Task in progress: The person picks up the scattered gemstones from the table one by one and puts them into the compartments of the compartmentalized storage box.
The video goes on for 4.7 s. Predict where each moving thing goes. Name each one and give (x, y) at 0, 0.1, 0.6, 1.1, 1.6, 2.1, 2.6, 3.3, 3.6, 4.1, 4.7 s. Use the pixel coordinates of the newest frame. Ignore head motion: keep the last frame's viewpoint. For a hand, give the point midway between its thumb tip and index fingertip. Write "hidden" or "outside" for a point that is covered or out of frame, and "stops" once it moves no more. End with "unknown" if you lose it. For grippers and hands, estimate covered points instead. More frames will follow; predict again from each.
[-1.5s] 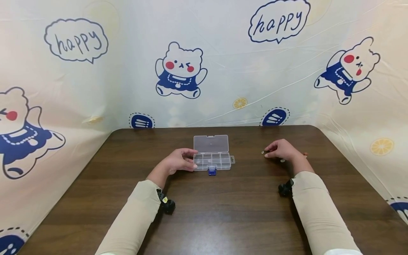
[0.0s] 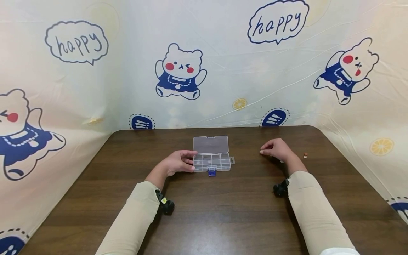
small pale white gemstone: (261, 152) (260, 152) (259, 147) (257, 148) (253, 149) (248, 150) (242, 152) (233, 152) (229, 154) (223, 153) (215, 154)
right hand: (255, 152) (255, 151) (253, 147) (251, 147) (247, 149) (241, 150) (235, 151) (225, 152) (221, 153) (215, 153) (208, 154)

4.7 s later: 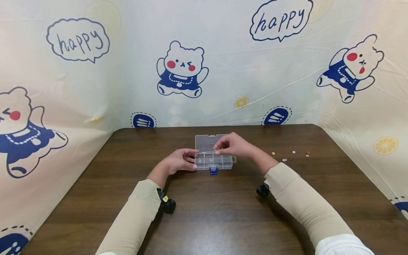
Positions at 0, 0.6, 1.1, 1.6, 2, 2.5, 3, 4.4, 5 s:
small pale white gemstone: (217, 152) (209, 155) (203, 158) (202, 160) hidden hidden hidden hidden hidden
right hand: (209, 153) (201, 155) (196, 158) (195, 160) (197, 159) (199, 157) (201, 157) (214, 155) (222, 154)

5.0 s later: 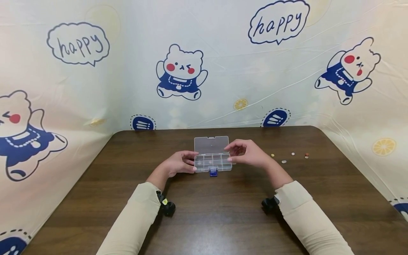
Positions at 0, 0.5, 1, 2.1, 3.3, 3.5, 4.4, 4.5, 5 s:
right hand: (221, 155) (229, 154) (236, 152) (258, 147) (276, 157) (279, 157) (279, 162) stops

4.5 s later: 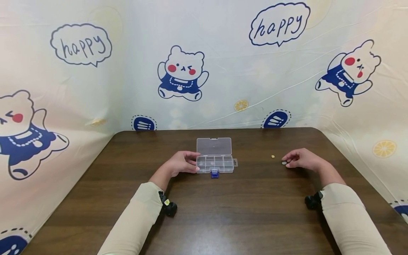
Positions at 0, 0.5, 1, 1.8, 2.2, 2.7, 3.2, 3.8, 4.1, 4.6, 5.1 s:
pale gray-green oval gemstone: (284, 163) (283, 163) (283, 163) (282, 161) (280, 160) (277, 158) (271, 158) (264, 161) (260, 161) (255, 160) (249, 159)
right hand: (279, 164) (278, 164) (278, 164) (276, 162) (274, 160) (270, 159) (264, 159) (257, 161) (254, 161) (248, 161) (243, 159)

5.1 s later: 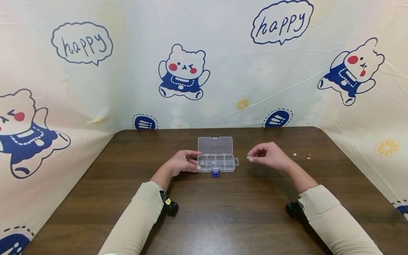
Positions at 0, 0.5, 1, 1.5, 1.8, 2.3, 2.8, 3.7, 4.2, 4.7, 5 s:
pale gray-green oval gemstone: (250, 158) (245, 159) (241, 157) (236, 156) (232, 156) (227, 156) (224, 155) (216, 155) (213, 156) (212, 160) hidden
right hand: (244, 159) (239, 159) (234, 157) (230, 157) (226, 157) (221, 157) (217, 156) (208, 156) (207, 157) (206, 160) (207, 161)

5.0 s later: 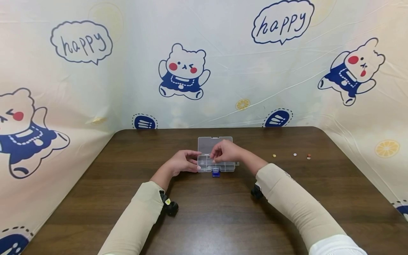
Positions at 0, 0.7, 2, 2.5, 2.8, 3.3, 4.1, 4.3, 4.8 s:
right hand: (207, 161) (208, 160) (221, 160) (228, 160) (233, 159) (241, 156) (254, 154) (258, 153) (264, 153)

